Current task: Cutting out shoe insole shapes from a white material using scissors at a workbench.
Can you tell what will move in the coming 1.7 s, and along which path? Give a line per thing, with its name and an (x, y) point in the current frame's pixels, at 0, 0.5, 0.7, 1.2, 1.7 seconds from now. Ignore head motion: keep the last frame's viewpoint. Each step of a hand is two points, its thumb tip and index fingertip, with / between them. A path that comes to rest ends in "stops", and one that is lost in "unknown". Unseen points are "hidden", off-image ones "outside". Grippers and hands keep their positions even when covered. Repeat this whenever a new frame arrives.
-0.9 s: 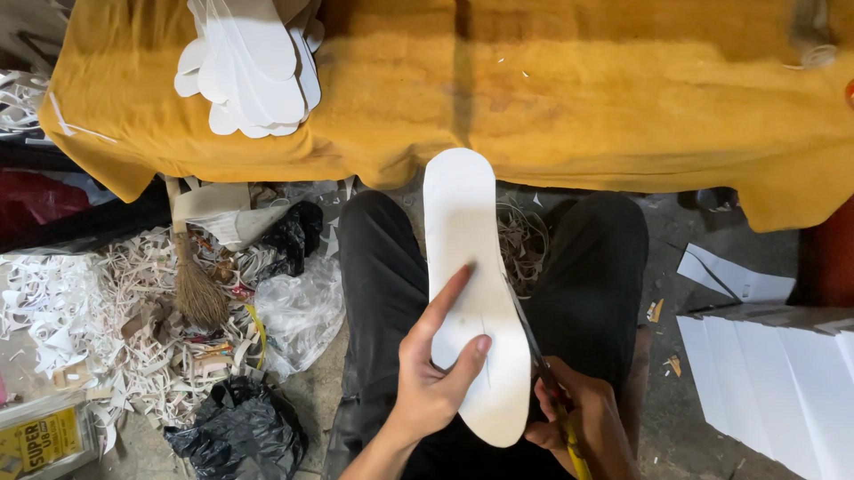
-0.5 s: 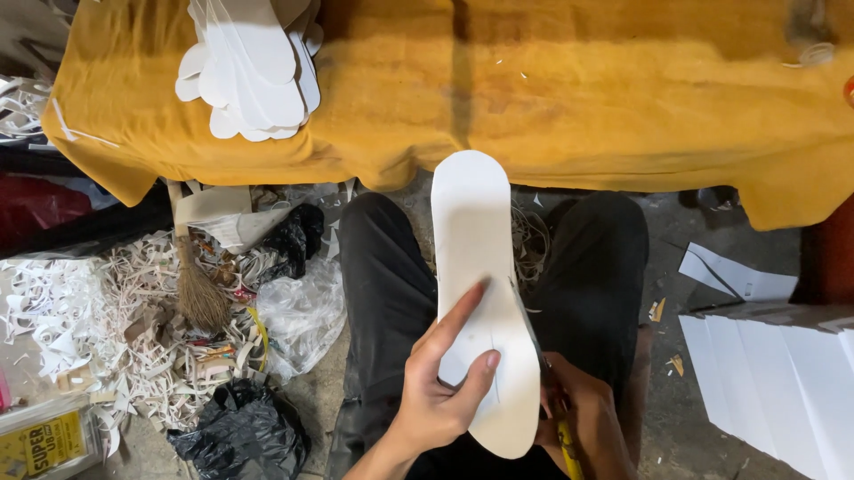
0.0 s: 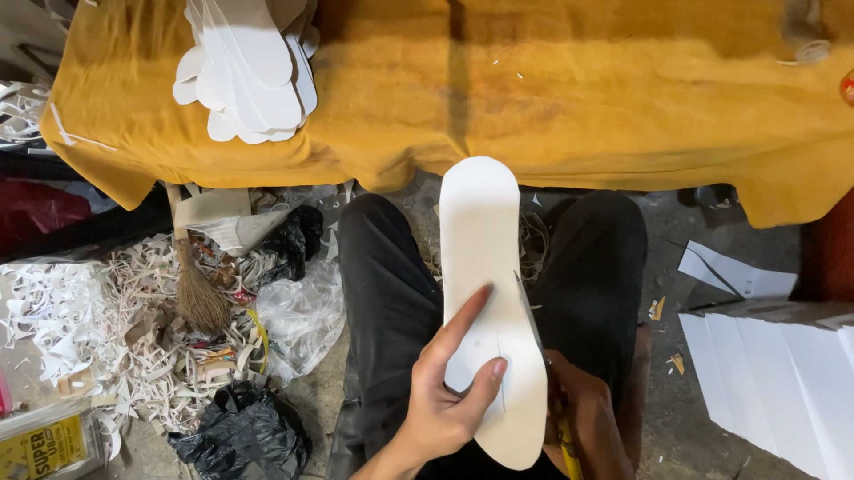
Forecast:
white shoe insole: (488, 312) (490, 314) (485, 316) (486, 331) (487, 335)
yellow-handled scissors: (548, 376) (536, 339) (549, 375) hidden hidden
left hand: (496, 357)/(479, 291) (496, 361)/(483, 294) (458, 324)/(435, 296) (488, 300)/(480, 330) (490, 304)/(486, 329)
right hand: (532, 388)/(518, 401) (531, 379)/(513, 392) (533, 398)/(532, 398) (540, 402)/(490, 422) (535, 391)/(492, 418)

